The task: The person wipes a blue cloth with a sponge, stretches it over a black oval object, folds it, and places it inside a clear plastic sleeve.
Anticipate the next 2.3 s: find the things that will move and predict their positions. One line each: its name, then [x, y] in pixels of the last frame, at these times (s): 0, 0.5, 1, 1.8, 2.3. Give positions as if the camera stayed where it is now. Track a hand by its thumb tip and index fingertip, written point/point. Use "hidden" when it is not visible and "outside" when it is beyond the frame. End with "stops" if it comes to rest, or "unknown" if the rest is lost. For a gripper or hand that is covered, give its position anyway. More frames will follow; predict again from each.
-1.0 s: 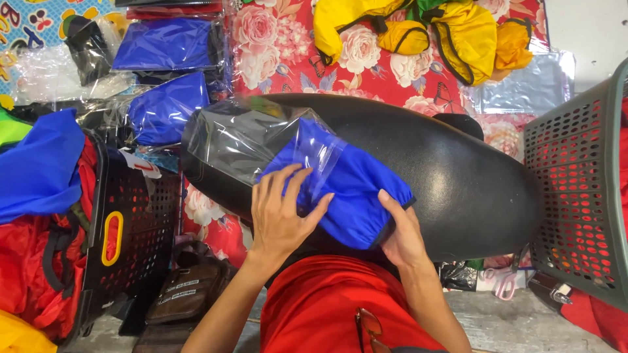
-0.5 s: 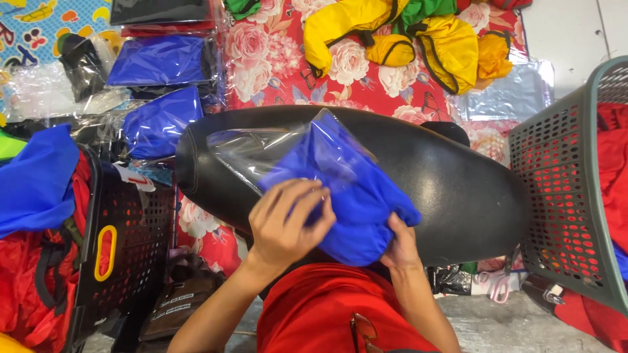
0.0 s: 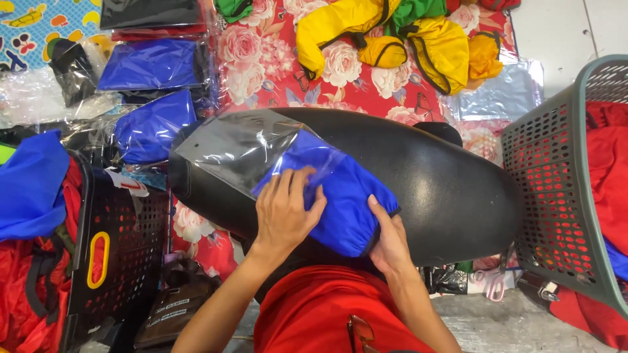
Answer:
folded blue cloth with black trim: [334, 194] [339, 198] [333, 197] [324, 184] [345, 180]
clear plastic sleeve: [257, 154] [255, 153] [256, 153] [266, 153] [302, 151]
left hand: [316, 186]/[312, 173] [312, 176]/[304, 137] [306, 185]/[309, 159] [318, 189]/[323, 186] [329, 199]/[334, 196]
right hand: [368, 189]/[370, 197] [368, 192]/[368, 195] [361, 193]/[362, 195] [358, 188]/[353, 181] [389, 192]/[367, 178]

